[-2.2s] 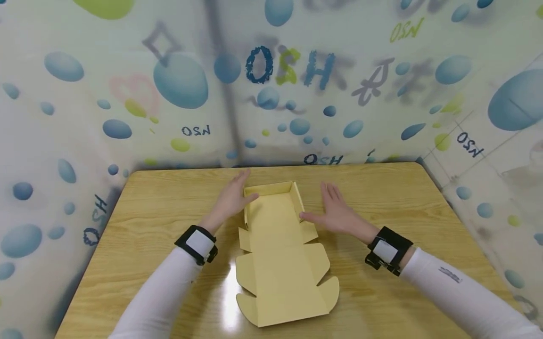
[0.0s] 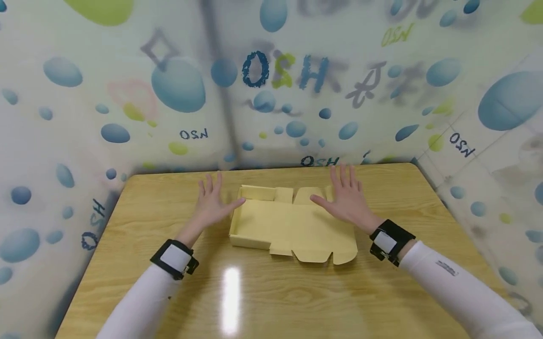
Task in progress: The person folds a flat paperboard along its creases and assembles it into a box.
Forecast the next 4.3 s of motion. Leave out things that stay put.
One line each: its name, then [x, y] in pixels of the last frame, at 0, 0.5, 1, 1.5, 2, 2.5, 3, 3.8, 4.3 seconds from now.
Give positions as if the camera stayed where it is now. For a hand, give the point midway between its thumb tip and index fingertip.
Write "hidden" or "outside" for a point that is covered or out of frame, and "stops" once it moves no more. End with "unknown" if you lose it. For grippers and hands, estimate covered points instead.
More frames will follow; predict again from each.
yellow paperboard box: [290, 224] [290, 224] [293, 224] [286, 222] [280, 220] [282, 220] [282, 220] [280, 216] [278, 216]
left hand: [238, 185] [250, 181] [259, 192] [245, 216] [253, 233] [245, 188] [250, 185] [251, 219] [249, 220]
right hand: [330, 181] [352, 207] [351, 222] [335, 195] [304, 172] [319, 163] [341, 182] [315, 185] [312, 179]

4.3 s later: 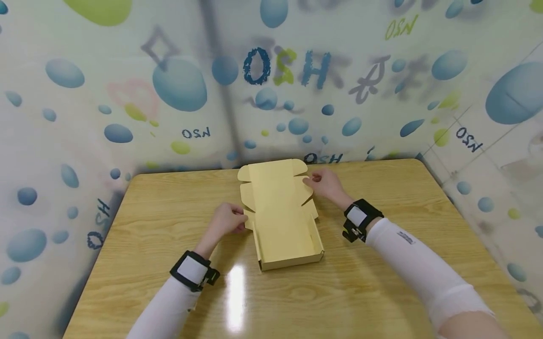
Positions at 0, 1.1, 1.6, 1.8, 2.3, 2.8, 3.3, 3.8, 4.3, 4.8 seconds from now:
left hand: [252, 218] [252, 215] [257, 213] [259, 212] [260, 210] stops
right hand: [315, 177] [319, 205] [314, 206] stops

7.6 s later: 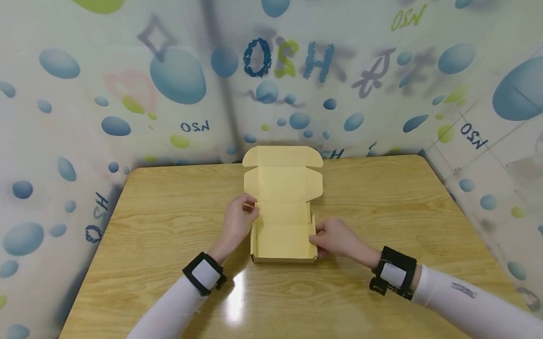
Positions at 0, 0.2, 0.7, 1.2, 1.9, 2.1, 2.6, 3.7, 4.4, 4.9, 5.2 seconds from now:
left hand: [264, 207] [266, 205] [263, 205] [263, 203] [262, 205] [263, 206] [263, 206] [255, 180] [263, 184] [261, 186] [261, 180]
right hand: [318, 242] [321, 237] [316, 223] [312, 221] [334, 187] [338, 183] [328, 197] [332, 199] [322, 197] [316, 195] [314, 196]

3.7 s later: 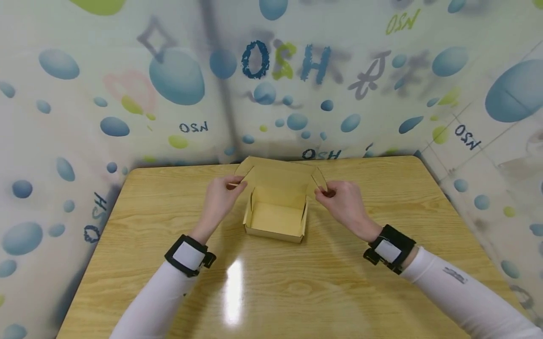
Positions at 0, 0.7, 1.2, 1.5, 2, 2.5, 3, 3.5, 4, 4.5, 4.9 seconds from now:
yellow paperboard box: [278, 200] [278, 201] [277, 202] [277, 202] [277, 203] [277, 214] [277, 219] stops
left hand: [254, 180] [261, 184] [260, 186] [259, 180] [259, 180] [259, 190] [260, 203] [260, 204] [262, 216] [259, 220] [261, 230]
right hand: [329, 198] [319, 197] [313, 195] [312, 196] [309, 195] [310, 205] [311, 214] [318, 217] [309, 221] [309, 222] [307, 232]

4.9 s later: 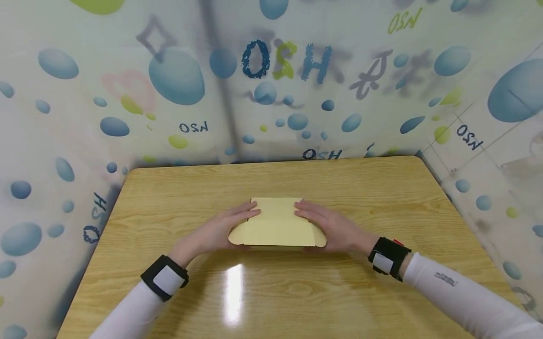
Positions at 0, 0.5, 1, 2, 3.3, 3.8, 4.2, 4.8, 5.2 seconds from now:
yellow paperboard box: [277, 223] [278, 235] [277, 237] [277, 237] [276, 213] [277, 200] stops
left hand: [261, 230] [249, 237] [245, 239] [259, 226] [257, 202] [256, 190] stops
right hand: [307, 232] [312, 245] [314, 252] [311, 235] [308, 207] [310, 190] [313, 188] [324, 178] [324, 178]

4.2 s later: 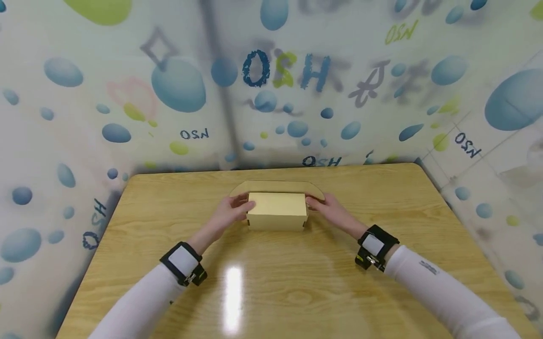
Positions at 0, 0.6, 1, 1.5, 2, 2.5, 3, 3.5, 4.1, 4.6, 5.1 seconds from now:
right hand: [312, 194] [324, 185] [324, 185] [321, 191] [316, 188] [313, 188] stops

